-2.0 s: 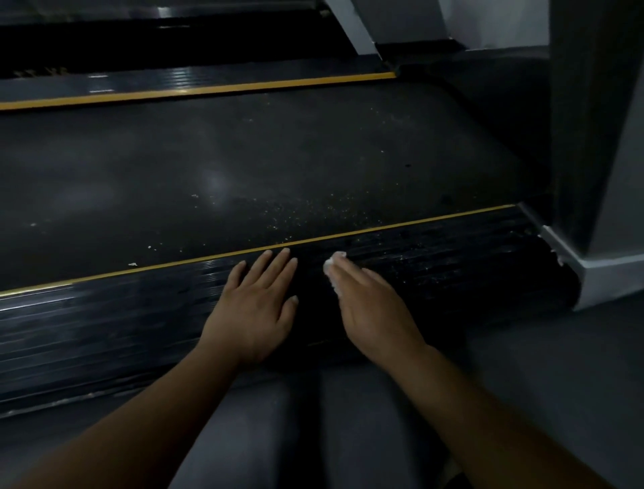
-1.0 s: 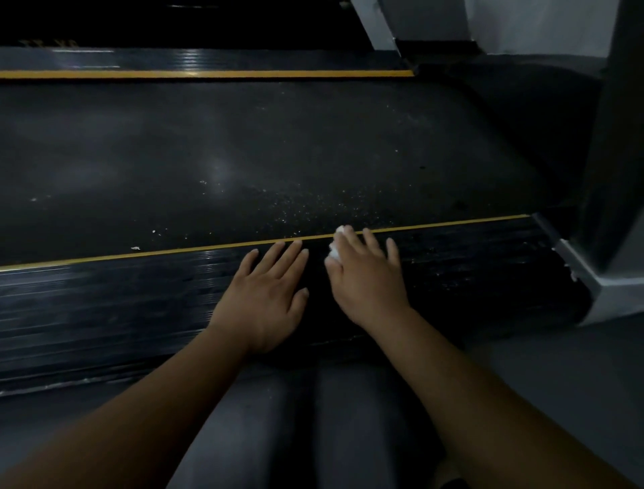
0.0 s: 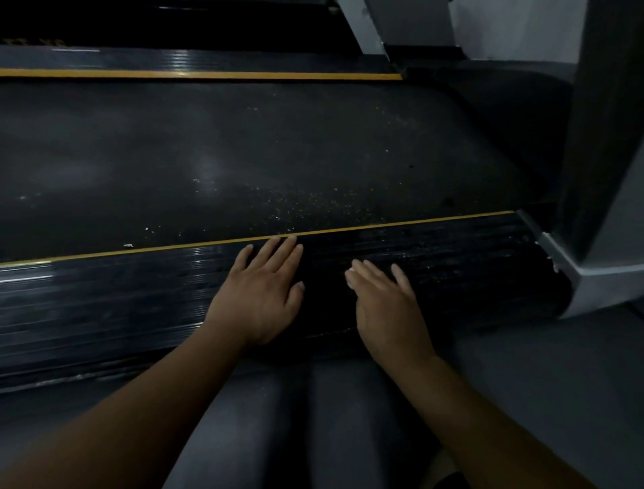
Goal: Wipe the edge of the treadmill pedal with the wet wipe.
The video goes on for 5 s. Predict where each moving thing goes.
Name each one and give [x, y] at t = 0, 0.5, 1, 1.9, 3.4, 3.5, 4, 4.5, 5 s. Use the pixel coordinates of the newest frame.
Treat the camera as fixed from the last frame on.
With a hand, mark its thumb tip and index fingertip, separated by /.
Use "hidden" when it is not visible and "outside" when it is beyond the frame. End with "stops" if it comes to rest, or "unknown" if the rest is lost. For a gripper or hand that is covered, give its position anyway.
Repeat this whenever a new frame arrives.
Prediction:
white crumpled wet wipe: [350, 277] [352, 285] [355, 294] [325, 276] [353, 249] [340, 244] [313, 259] [337, 234] [346, 275]
right hand: [363, 290]/[351, 276] [315, 330]/[332, 290] [339, 337]/[349, 291] [318, 313]/[317, 276] [350, 273]/[342, 243] [327, 268]/[329, 237] [322, 281]/[302, 247] [331, 258]/[321, 228] [358, 286]/[346, 273]

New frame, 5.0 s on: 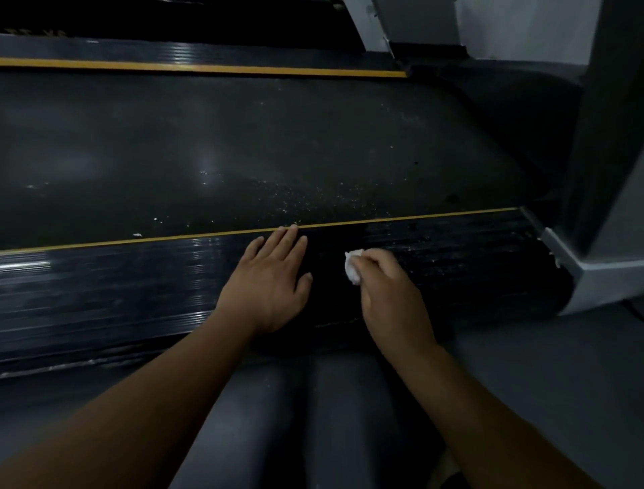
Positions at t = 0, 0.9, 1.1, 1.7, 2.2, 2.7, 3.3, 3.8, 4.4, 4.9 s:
white crumpled wet wipe: [353, 266] [360, 296] [376, 270] [377, 259] [354, 245] [351, 235] [372, 233] [399, 222] [371, 228] [383, 240]
left hand: [311, 271]/[305, 229] [313, 276]/[311, 236] [313, 275]/[311, 236] [313, 274]/[311, 234] [313, 273]/[313, 234] [320, 268]/[319, 231] [326, 265]/[323, 227] [331, 262]/[328, 225] stops
right hand: [365, 278]/[354, 265] [377, 356]/[363, 311] [377, 311]/[372, 266] [362, 283]/[373, 264] [325, 277]/[344, 244] [328, 261]/[341, 236] [350, 256]/[360, 239] [380, 241]/[388, 223] [355, 257]/[359, 233] [391, 256]/[378, 246]

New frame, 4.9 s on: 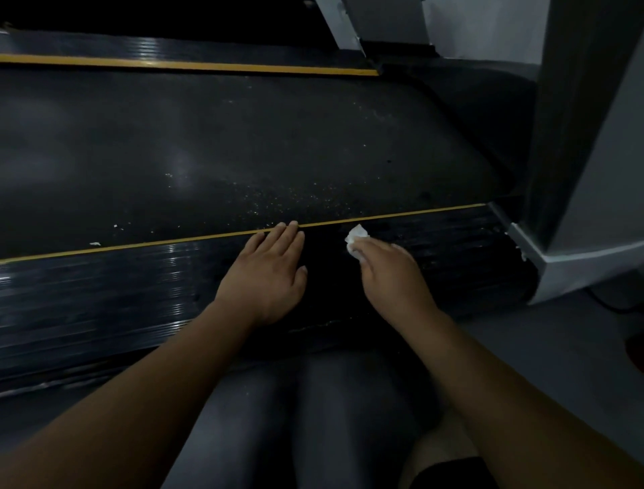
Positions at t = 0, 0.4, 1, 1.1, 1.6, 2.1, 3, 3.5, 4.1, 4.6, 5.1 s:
white crumpled wet wipe: [356, 240] [347, 225] [357, 221] [346, 223] [352, 224] [331, 225] [362, 217] [348, 229] [351, 266] [377, 271] [381, 236]
left hand: [307, 263]/[303, 225] [308, 264]/[304, 226] [307, 263]/[303, 226] [306, 263]/[302, 226] [306, 262]/[302, 224] [307, 263]/[303, 225] [308, 263]/[304, 225] [308, 263]/[303, 225] [308, 264]/[304, 226] [314, 271]/[322, 239] [316, 270]/[324, 237]
right hand: [364, 256]/[352, 246] [367, 240]/[349, 228] [362, 237]/[358, 222] [344, 239]/[342, 219] [353, 240]/[355, 231] [329, 247]/[334, 231] [355, 230]/[354, 220] [352, 249]/[349, 231] [336, 305]/[347, 274] [352, 305]/[367, 272] [351, 253]/[373, 231]

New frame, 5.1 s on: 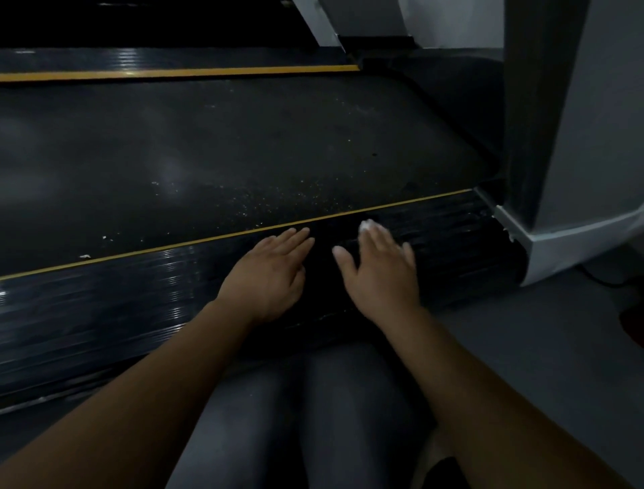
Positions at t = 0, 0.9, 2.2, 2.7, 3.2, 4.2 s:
white crumpled wet wipe: [368, 228] [358, 237] [372, 235] [343, 248] [398, 256] [356, 236]
left hand: [306, 265]/[313, 233] [306, 264]/[313, 232] [306, 266]/[313, 234] [305, 267]/[312, 235] [307, 266]/[312, 234] [318, 258]/[321, 224]
right hand: [340, 246]/[361, 223] [343, 254]/[351, 241] [354, 258]/[356, 238] [318, 284]/[321, 255] [374, 294]/[381, 259] [334, 266]/[343, 231]

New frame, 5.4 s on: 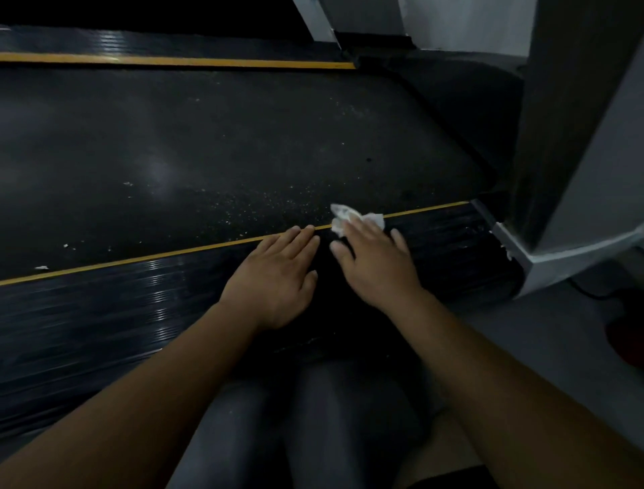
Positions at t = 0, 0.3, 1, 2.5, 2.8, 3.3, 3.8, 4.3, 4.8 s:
white crumpled wet wipe: [356, 221] [362, 223] [379, 247] [418, 264] [416, 272] [361, 285] [389, 283] [364, 273] [369, 283]
left hand: [317, 269]/[319, 228] [317, 267]/[320, 227] [320, 268]/[319, 228] [322, 278]/[331, 250] [320, 280]/[332, 250] [319, 283]/[331, 251] [319, 277]/[331, 248] [317, 277]/[332, 245] [318, 281]/[331, 250]
right hand: [335, 240]/[340, 216] [339, 245]/[347, 220] [354, 271]/[364, 245] [415, 277]/[399, 265] [392, 306]/[399, 277] [345, 326]/[349, 285] [382, 325]/[379, 288] [377, 283]/[368, 280] [386, 274]/[381, 277]

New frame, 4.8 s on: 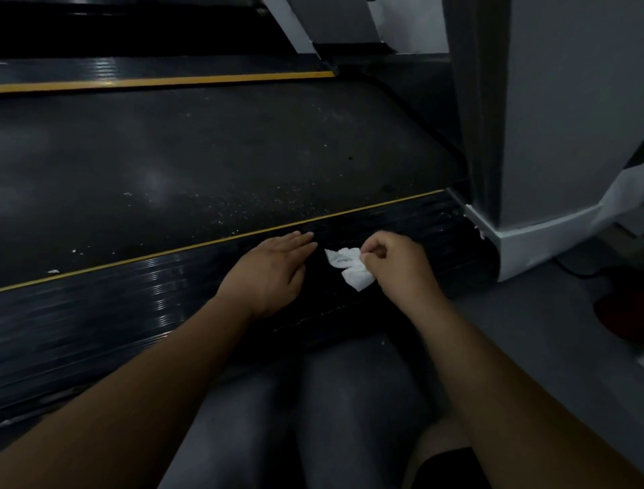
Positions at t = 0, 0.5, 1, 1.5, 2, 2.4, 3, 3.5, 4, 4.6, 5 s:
white crumpled wet wipe: [351, 266] [371, 258] [373, 239] [343, 268] [383, 244] [365, 257] [391, 238] [357, 244] [374, 232] [359, 238] [342, 246]
right hand: [366, 257]/[361, 259] [326, 288]/[342, 257] [331, 262]/[364, 232] [317, 321]/[338, 286] [357, 276]/[379, 248] [346, 297]/[364, 266] [366, 266]/[382, 240] [356, 277]/[364, 248] [355, 260]/[364, 228] [347, 257]/[357, 244] [328, 268]/[334, 242]

